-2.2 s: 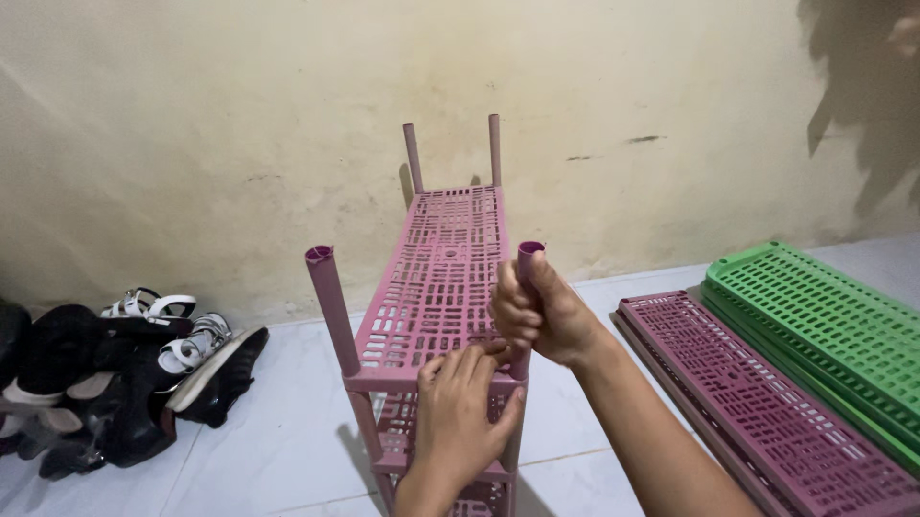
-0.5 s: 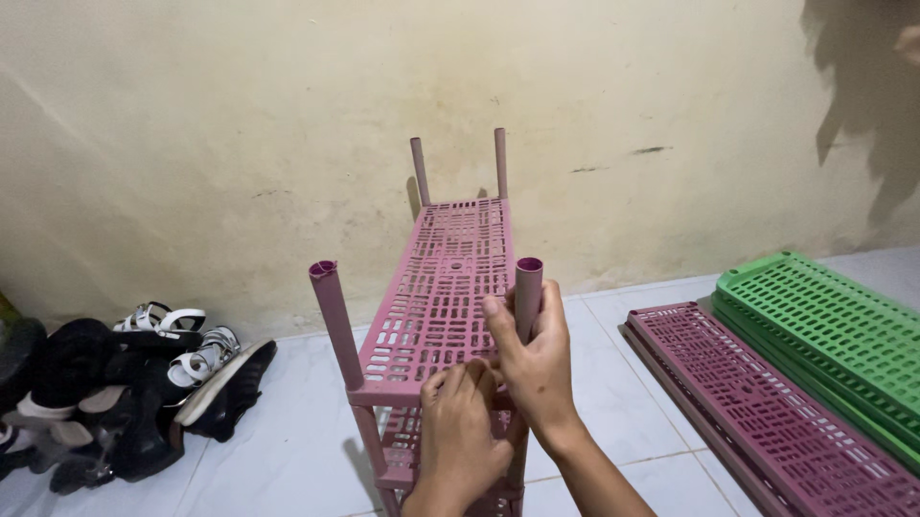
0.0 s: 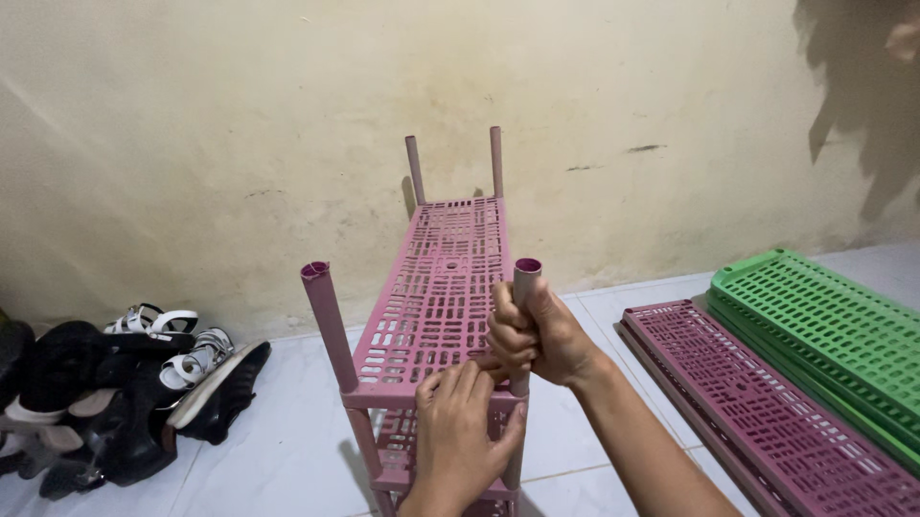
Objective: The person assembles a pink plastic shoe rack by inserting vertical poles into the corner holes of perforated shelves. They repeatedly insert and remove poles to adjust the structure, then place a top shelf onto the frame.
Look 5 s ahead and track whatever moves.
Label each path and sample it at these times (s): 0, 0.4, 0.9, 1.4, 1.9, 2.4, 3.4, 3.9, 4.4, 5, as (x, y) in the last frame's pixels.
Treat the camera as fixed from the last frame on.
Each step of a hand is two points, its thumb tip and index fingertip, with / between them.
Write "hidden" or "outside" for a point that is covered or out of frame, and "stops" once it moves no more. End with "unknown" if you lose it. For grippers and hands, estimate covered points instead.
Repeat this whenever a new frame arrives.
right hand: (552, 283)/(529, 325) (544, 276)/(510, 323) (478, 310)/(498, 317) (520, 294)/(531, 324) (500, 326)/(499, 306) (494, 295)/(492, 305) (488, 327)/(505, 290) (505, 294)/(513, 332) (515, 287)/(505, 322) (494, 305)/(490, 318)

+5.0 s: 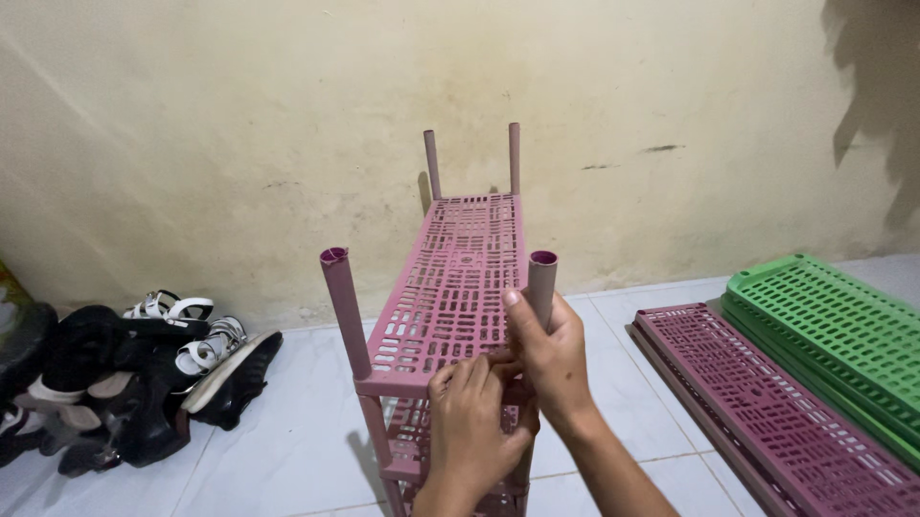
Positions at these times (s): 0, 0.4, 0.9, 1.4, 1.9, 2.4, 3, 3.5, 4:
right hand: (513, 295)/(507, 308) (549, 286)/(550, 327) (532, 309)/(531, 305) (511, 289)/(519, 318) (557, 282)/(554, 327) (522, 320)/(523, 290) (579, 271)/(548, 325) (544, 304)/(523, 303) (524, 286)/(520, 316)

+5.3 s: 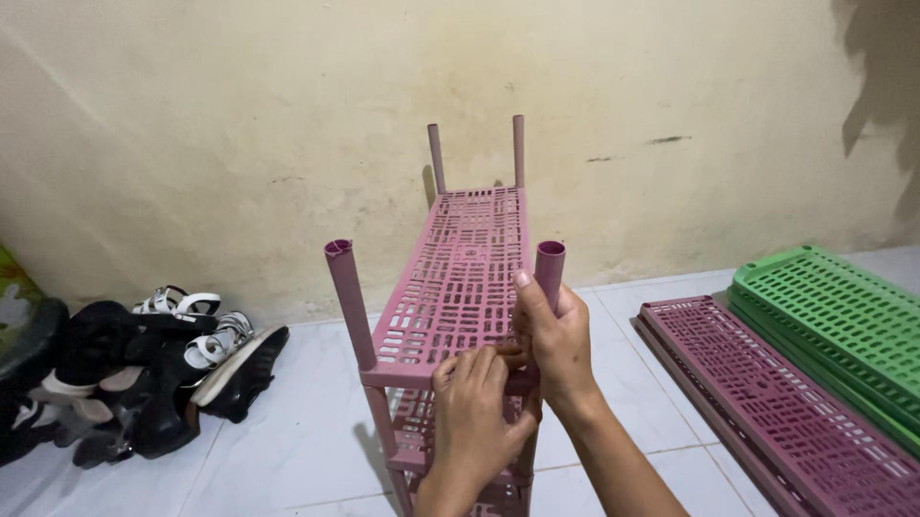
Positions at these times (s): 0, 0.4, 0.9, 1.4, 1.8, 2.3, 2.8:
right hand: (525, 275)/(527, 314) (550, 275)/(554, 318) (522, 304)/(521, 292) (584, 265)/(537, 322) (583, 246)/(538, 319) (517, 277)/(517, 290) (533, 274)/(549, 309)

